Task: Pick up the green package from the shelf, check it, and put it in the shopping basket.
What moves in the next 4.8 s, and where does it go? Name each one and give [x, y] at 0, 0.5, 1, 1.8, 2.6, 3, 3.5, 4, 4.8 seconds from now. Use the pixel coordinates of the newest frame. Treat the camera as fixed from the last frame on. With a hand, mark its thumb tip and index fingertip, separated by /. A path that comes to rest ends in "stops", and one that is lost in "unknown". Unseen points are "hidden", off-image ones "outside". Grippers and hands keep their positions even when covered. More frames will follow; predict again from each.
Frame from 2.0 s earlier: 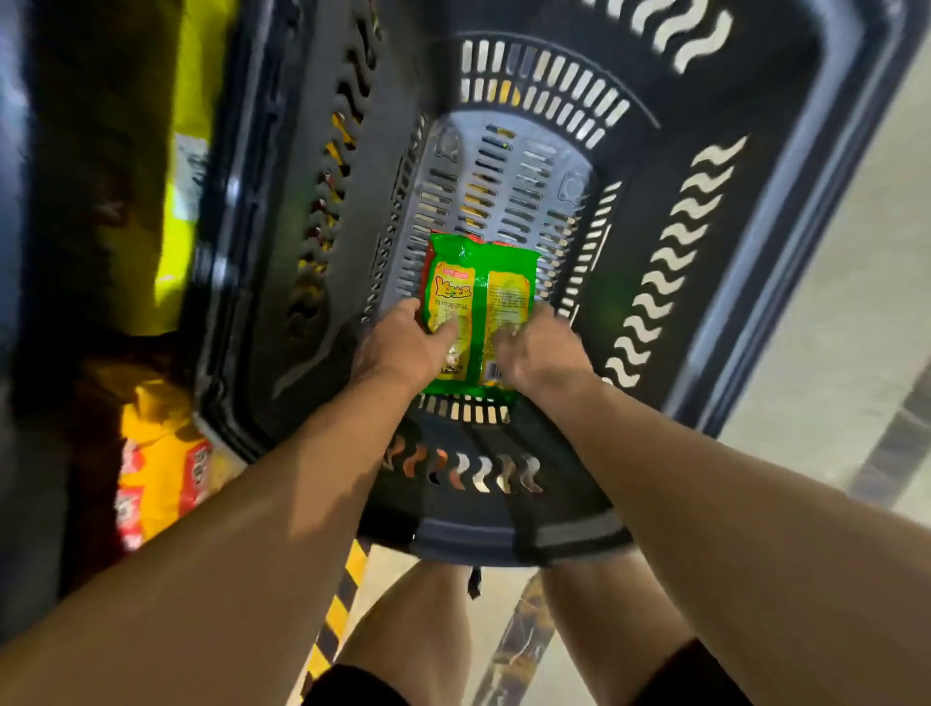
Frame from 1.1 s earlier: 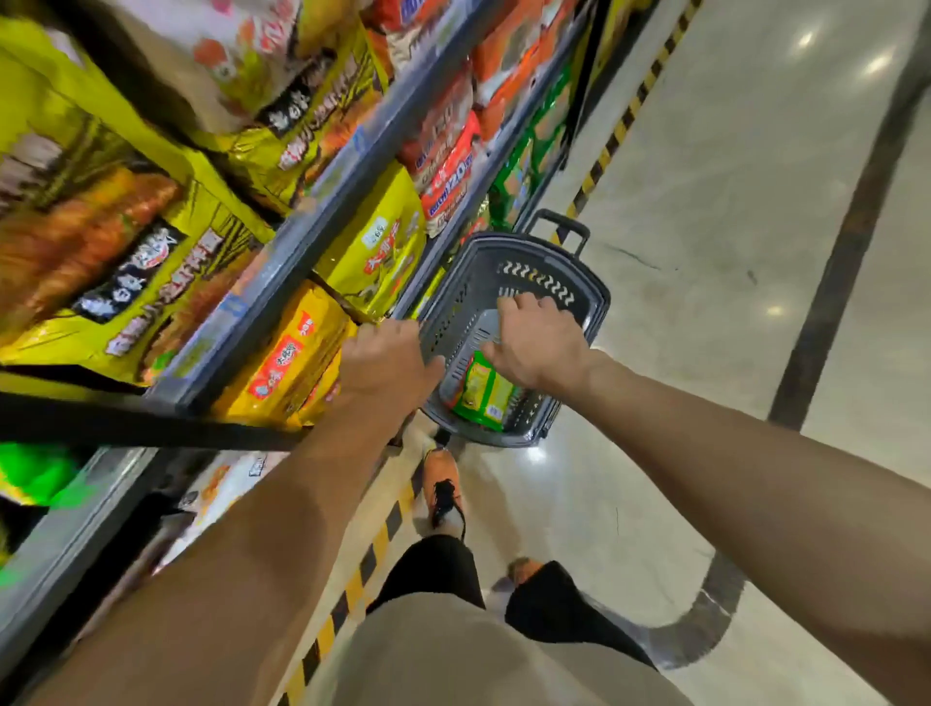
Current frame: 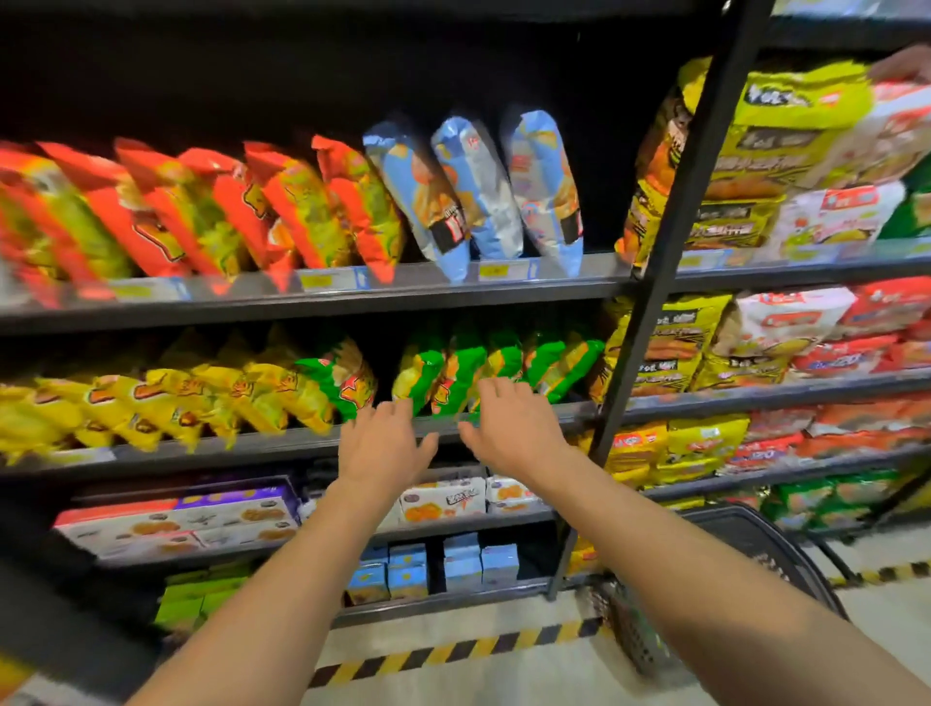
green snack bag: [419, 370] [419, 370] [419, 370] [423, 354] [496, 399] [511, 413] [482, 420] [485, 410] [510, 397]
left hand: [435, 429]/[406, 401] [424, 406]/[403, 391] [434, 387]/[388, 353] [413, 374]/[405, 361] [477, 374]/[483, 373] [424, 348]/[464, 370] [484, 367]/[463, 380] [469, 366]/[474, 383] [502, 409]/[482, 367]
right hand: [461, 422]/[483, 387] [444, 395]/[461, 362] [458, 373]/[466, 333] [454, 362]/[467, 337] [509, 368]/[490, 377] [529, 387]/[487, 409] [485, 380]/[476, 383] [534, 351]/[496, 374] [527, 402]/[521, 375]

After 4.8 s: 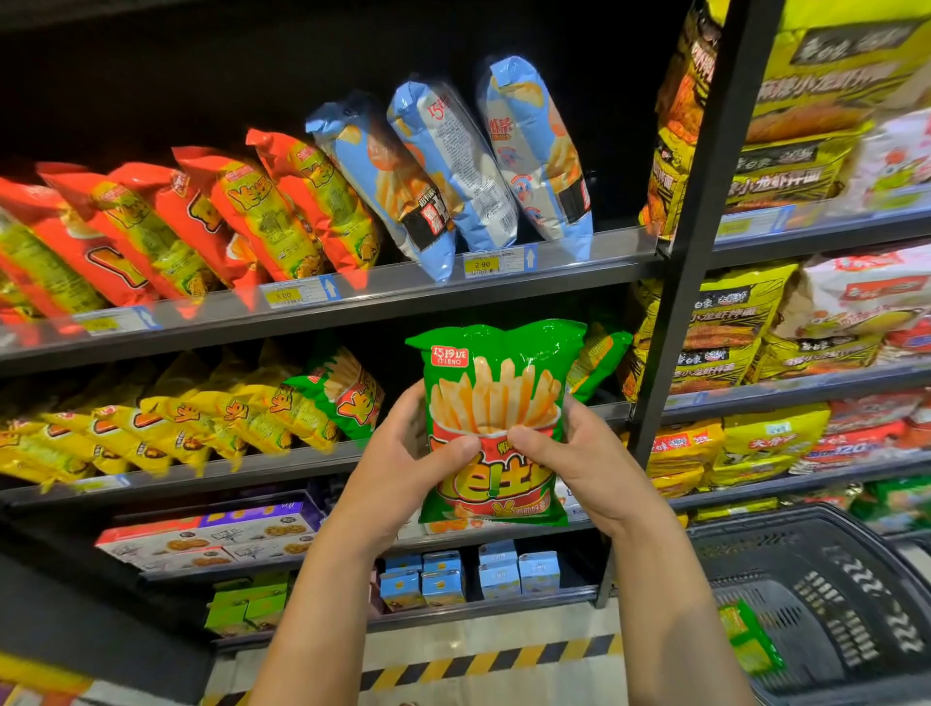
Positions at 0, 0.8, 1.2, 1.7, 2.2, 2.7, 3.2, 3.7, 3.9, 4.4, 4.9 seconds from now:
green snack bag: [495, 425] [511, 443] [518, 429] [467, 427] [486, 433] [472, 417] [488, 420] [475, 449] [471, 447] [397, 437] [381, 378]
left hand: [478, 446]/[459, 388] [487, 395]/[484, 398] [507, 407]/[482, 375] [491, 415]/[443, 394] [461, 436]/[473, 417] [448, 441]/[441, 397] [461, 455]/[444, 397] [446, 433]/[447, 424] [443, 454]/[441, 427] [399, 450]/[389, 433] [398, 399]/[357, 386]
right hand: [510, 434]/[509, 395] [528, 393]/[507, 400] [506, 393]/[517, 383] [523, 412]/[519, 388] [510, 422]/[512, 399] [493, 433]/[511, 383] [520, 447]/[528, 397] [500, 418]/[500, 422] [499, 430]/[493, 417] [458, 419]/[473, 402] [448, 360]/[494, 351]

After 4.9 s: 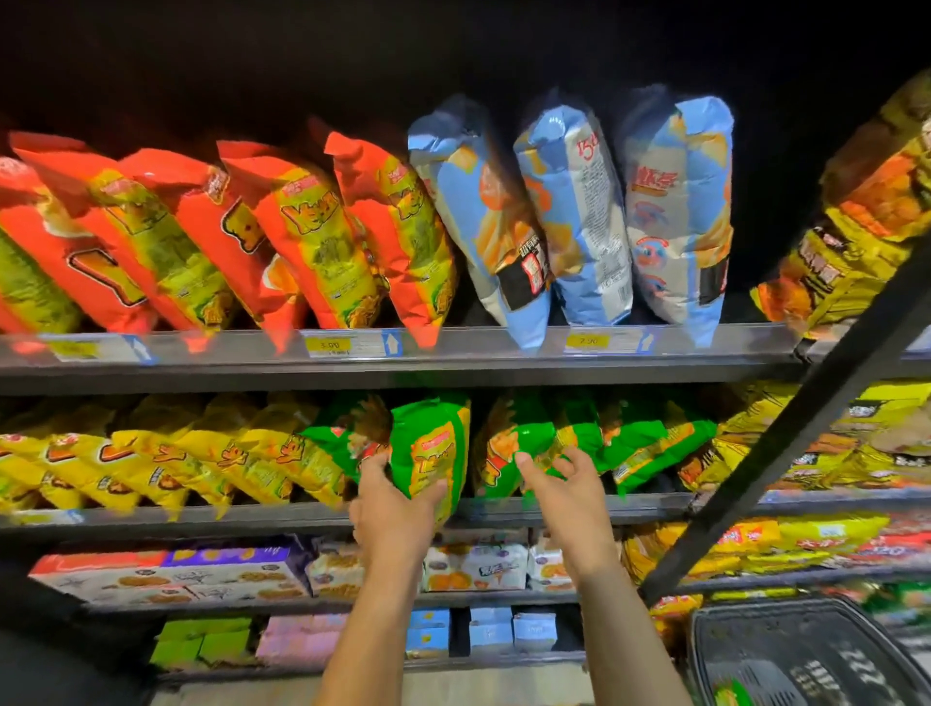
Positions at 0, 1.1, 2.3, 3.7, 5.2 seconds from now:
green snack bag: [511, 443] [511, 440] [616, 593] [653, 613] [699, 652]
left hand: [446, 478]/[396, 453] [440, 446]/[396, 455] [633, 559]/[589, 534] [641, 550]/[638, 556] [710, 613]/[666, 570]
right hand: [521, 444]/[564, 429] [517, 427]/[534, 430] [688, 533]/[636, 516] [818, 547]/[690, 528] [766, 599]/[685, 586]

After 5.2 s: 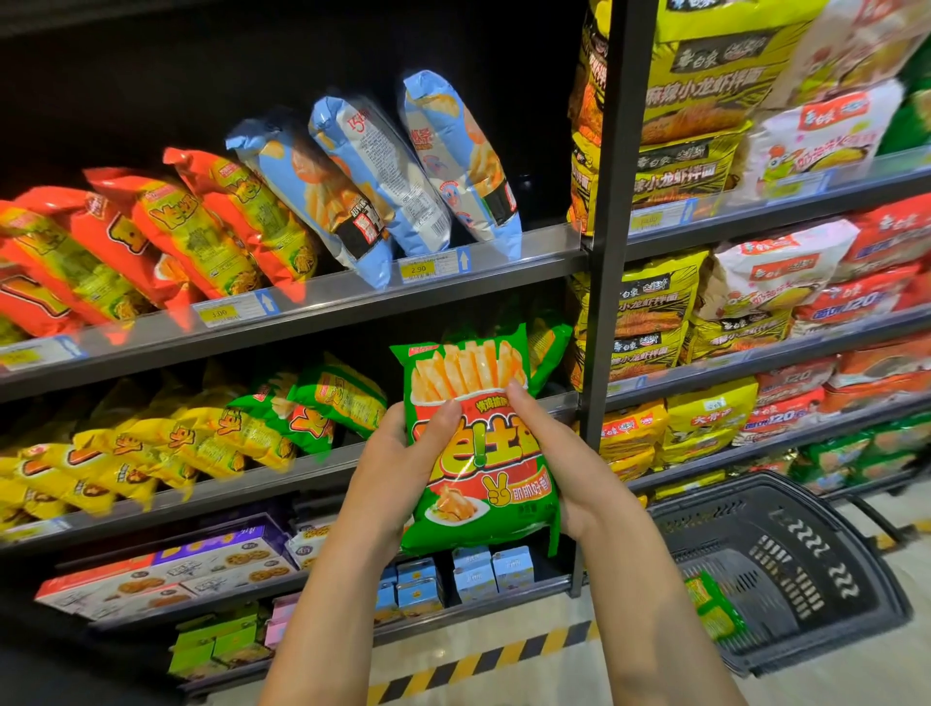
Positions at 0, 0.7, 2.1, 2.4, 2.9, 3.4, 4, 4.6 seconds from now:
green snack bag: [474, 440] [447, 429] [497, 421] [497, 424] [505, 403] [466, 403] [419, 421] [362, 376]
left hand: [454, 400]/[452, 396] [483, 402]/[442, 382] [468, 411]/[454, 411] [471, 394]/[474, 411] [426, 366]/[463, 383] [435, 395]/[452, 394] [407, 441]/[402, 418] [373, 373]/[337, 376]
right hand: [501, 389]/[472, 407] [484, 395]/[475, 370] [523, 400]/[513, 401] [514, 381]/[497, 402] [531, 396]/[514, 388] [524, 363]/[500, 375] [449, 414]/[457, 393] [432, 358]/[478, 352]

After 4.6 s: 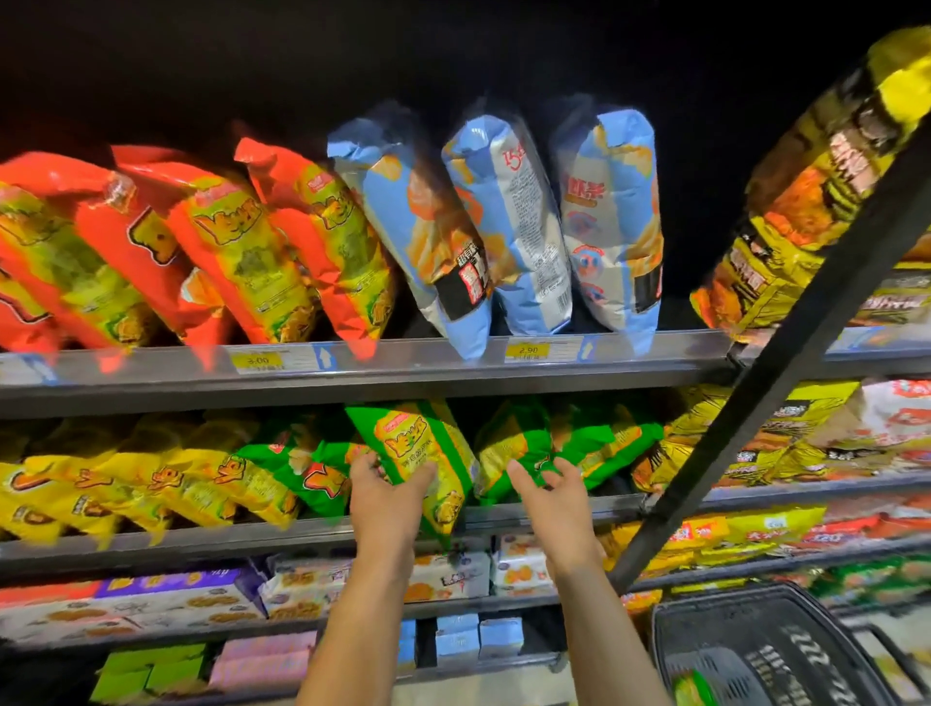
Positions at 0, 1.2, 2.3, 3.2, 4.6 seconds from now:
green snack bag: [420, 459] [426, 451] [469, 490] stops
green snack bag: [512, 444] [522, 445] [677, 623] [762, 687] outside
left hand: [434, 455]/[381, 442] [448, 462]/[396, 469] [685, 594]/[641, 560] [816, 630]/[761, 602] outside/[760, 632]
right hand: [512, 451]/[557, 441] [532, 411]/[567, 423] [757, 587]/[689, 557] [843, 636]/[741, 590] outside/[792, 641]

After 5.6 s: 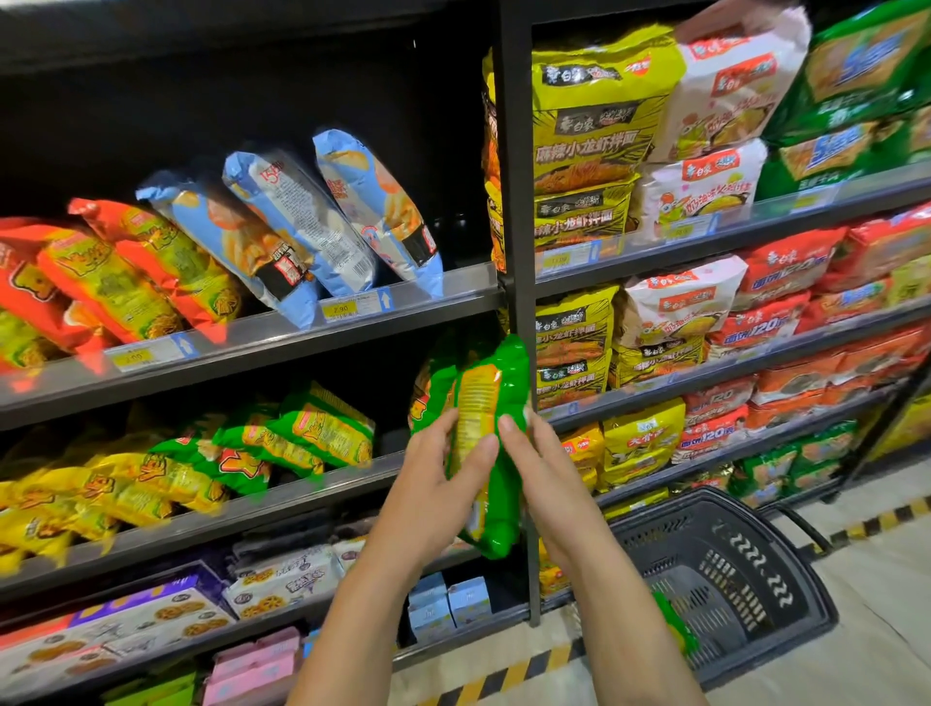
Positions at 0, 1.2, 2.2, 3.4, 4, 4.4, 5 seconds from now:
green snack bag: [484, 444] [477, 428] [484, 454] [352, 398] [365, 399] [368, 409] [363, 397]
left hand: [501, 428]/[476, 401] [463, 466]/[449, 418] [466, 446]/[454, 441] [365, 384]/[332, 393] [386, 397]/[354, 409] [390, 410]/[350, 429] [380, 408]/[350, 424]
right hand: [493, 417]/[490, 403] [511, 459]/[516, 409] [521, 428]/[504, 443] [428, 378]/[464, 374] [424, 372]/[441, 383] [430, 363]/[450, 373] [447, 364]/[455, 369]

